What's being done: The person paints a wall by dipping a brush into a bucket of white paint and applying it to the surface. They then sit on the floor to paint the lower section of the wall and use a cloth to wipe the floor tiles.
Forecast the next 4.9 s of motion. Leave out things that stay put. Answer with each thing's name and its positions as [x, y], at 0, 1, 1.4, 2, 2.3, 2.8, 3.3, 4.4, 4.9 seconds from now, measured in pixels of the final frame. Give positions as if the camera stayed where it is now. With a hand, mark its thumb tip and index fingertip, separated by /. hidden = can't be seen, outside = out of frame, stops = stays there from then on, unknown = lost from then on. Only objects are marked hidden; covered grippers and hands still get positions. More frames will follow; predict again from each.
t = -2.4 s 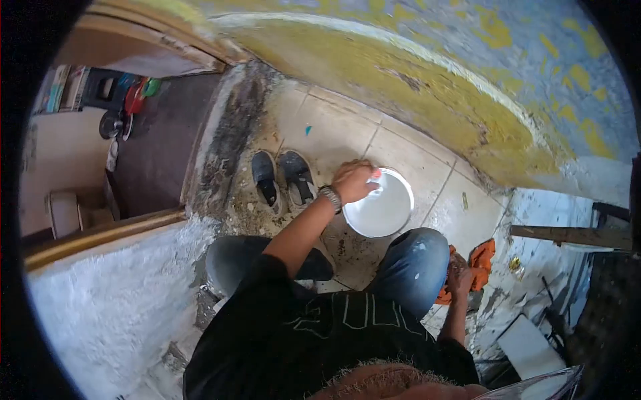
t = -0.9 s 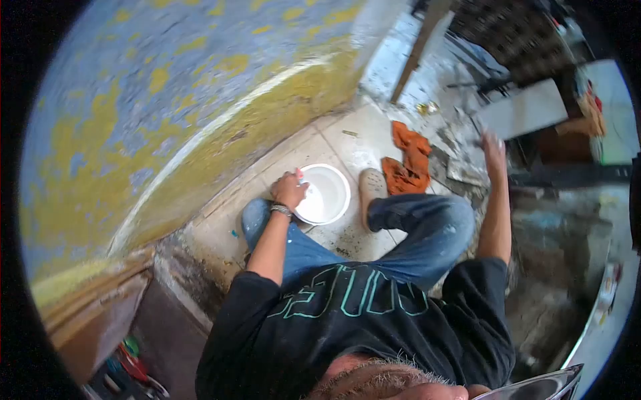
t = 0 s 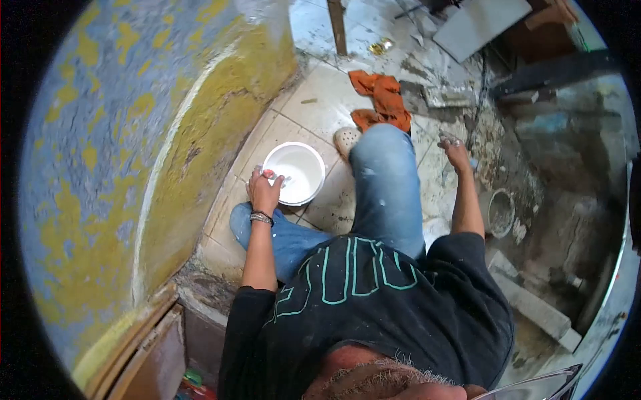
white and orange paint bucket: [294, 174] [296, 172] [290, 175] [290, 175] [290, 175] [290, 175] [290, 175] [304, 170] [307, 171]
wide paintbrush: hidden hidden [409, 140] [304, 173] [299, 183] [303, 175] [296, 177] [300, 176] [301, 172]
left hand: [281, 179]/[269, 176] [291, 176]/[285, 172] [299, 177]/[295, 170] [305, 177]/[305, 173] [298, 188]/[286, 168] [224, 246]/[219, 244] [255, 177]/[247, 176] [265, 167]/[269, 171] [267, 167]/[271, 168]
right hand: [442, 137]/[440, 135] [398, 137]/[378, 147] [390, 137]/[391, 102] [310, 183]/[319, 178] [310, 183]/[317, 175] [322, 175]/[322, 167] [317, 174]/[318, 166] [316, 186]/[316, 182] [316, 183]/[317, 181]

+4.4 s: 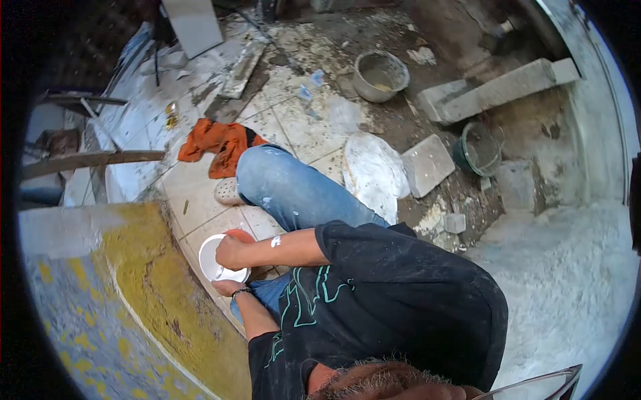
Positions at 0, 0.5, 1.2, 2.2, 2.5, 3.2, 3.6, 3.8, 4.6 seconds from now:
white and orange paint bucket: [223, 258] [225, 256] [222, 267] [203, 274] [204, 270] [202, 269] stops
wide paintbrush: [219, 271] [217, 269] [216, 264] [197, 254] [187, 255] [144, 235] [135, 225] [152, 223] [148, 214]
left hand: [212, 282]/[219, 277] [211, 281]/[216, 275] [214, 283]/[217, 281] [205, 288]/[209, 287] stops
right hand: [233, 262]/[232, 260] [232, 261]/[231, 258] [218, 246]/[213, 243] [204, 240]/[213, 240] [198, 248]/[205, 247] [151, 230]/[157, 230] [144, 220]/[153, 221] [157, 215]/[165, 217] [154, 215]/[159, 215]

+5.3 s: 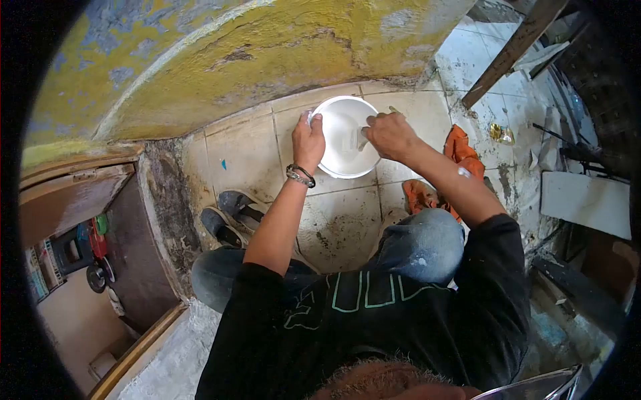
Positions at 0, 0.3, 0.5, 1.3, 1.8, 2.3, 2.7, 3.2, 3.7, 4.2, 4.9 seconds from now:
white and orange paint bucket: [347, 137] [357, 140] [351, 135] [349, 125] [350, 123] [351, 121] [350, 122] [350, 122] [348, 123] [330, 150] [328, 151]
wide paintbrush: [358, 140] [359, 140] [370, 137] [376, 134] [383, 127] [380, 128] [393, 109] [415, 85] [424, 87] [403, 84] [384, 90]
left hand: [317, 115]/[311, 110] [333, 116]/[325, 110] [323, 112]/[317, 108] [313, 111]/[308, 111] [316, 109]/[310, 108] [316, 107]/[308, 107] [314, 109]/[313, 109] [316, 108]/[313, 108] [315, 110]/[312, 109] [297, 136]/[296, 133] [267, 152]/[256, 139]
right hand: [376, 138]/[374, 135] [379, 141]/[379, 139] [395, 138]/[399, 139] [397, 151]/[397, 150] [404, 146]/[404, 152] [400, 145]/[399, 148] [412, 134]/[408, 135] [421, 100]/[419, 108] [425, 104]/[426, 106] [405, 100]/[409, 101] [388, 106]/[386, 111]

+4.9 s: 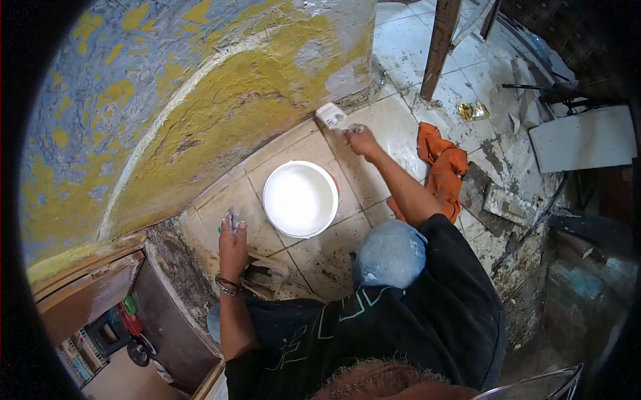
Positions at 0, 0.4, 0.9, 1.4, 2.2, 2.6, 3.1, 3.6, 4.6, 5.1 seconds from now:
wide paintbrush: [335, 119] [371, 103] [365, 97] [379, 62] [371, 106] [390, 77] [389, 53] [381, 89] [390, 59] [354, 31]
left hand: [241, 223]/[230, 212] [241, 224]/[229, 211] [241, 227]/[227, 211] [245, 223]/[230, 207] [238, 226]/[223, 213] [237, 212]/[223, 201] [263, 200]/[261, 195] [255, 198]/[248, 194] [227, 232]/[223, 227] [222, 227]/[216, 222]
right hand: [345, 133]/[346, 138] [375, 115]/[375, 121] [371, 109]/[373, 114] [387, 91]/[386, 95] [373, 120]/[375, 125] [397, 100]/[397, 100] [397, 72]/[397, 71] [388, 108]/[389, 103] [404, 76]/[405, 84] [368, 65]/[371, 69]

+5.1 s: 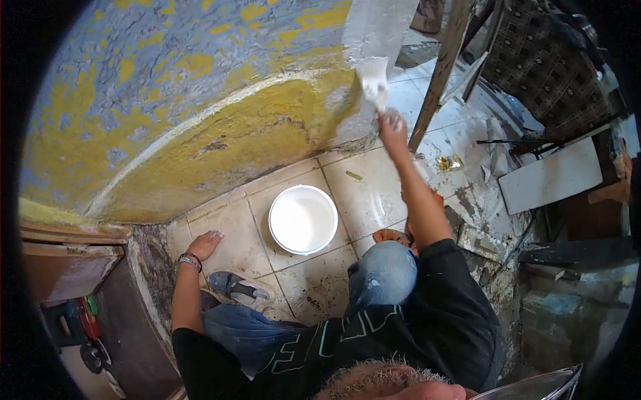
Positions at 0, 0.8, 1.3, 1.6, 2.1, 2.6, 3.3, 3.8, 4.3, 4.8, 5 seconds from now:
wide paintbrush: [376, 86] [356, 112] [349, 126] [358, 151] [355, 145] [327, 160] [375, 63] [350, 122] [375, 29] [376, 47] outside
left hand: [222, 236]/[214, 232] [213, 237]/[205, 237] [209, 238]/[202, 237] [204, 247]/[199, 247] [200, 253]/[195, 253] [200, 250]/[194, 250] [223, 221]/[216, 221] [221, 225]/[216, 226] [238, 220]/[231, 220] [244, 216]/[236, 216] [249, 214]/[243, 215]
right hand: [381, 113]/[381, 117] [358, 137]/[356, 141] [355, 143]/[352, 151] [364, 167]/[362, 172] [364, 158]/[360, 162] [336, 172]/[335, 175] [391, 87]/[383, 94] [362, 139]/[361, 148] [386, 64]/[380, 72] [392, 71]/[388, 76] outside

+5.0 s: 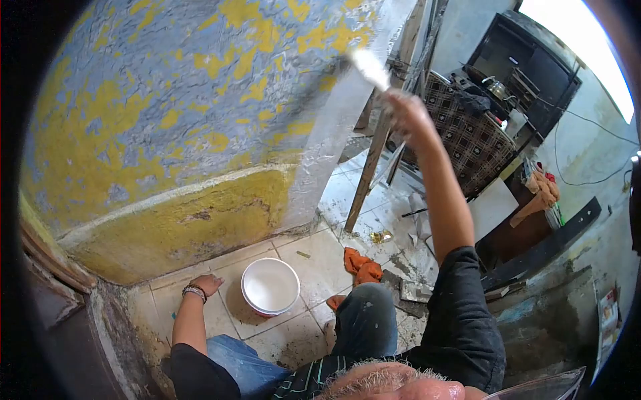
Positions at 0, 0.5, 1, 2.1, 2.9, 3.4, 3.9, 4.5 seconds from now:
wide paintbrush: [373, 71] [315, 191] [310, 161] [283, 244] [266, 288] [284, 278] [289, 284] [291, 282]
left hand: [223, 280]/[214, 284] [217, 287]/[207, 291] [215, 289]/[207, 293] [178, 311]/[167, 313] [204, 293]/[192, 291] [200, 295]/[188, 293] stops
right hand: [390, 93]/[381, 99] [325, 205]/[324, 211] [319, 184]/[315, 189] [292, 253]/[294, 256] [277, 284]/[279, 284] [303, 274]/[301, 268] [310, 280]/[305, 276] [311, 285]/[307, 282]

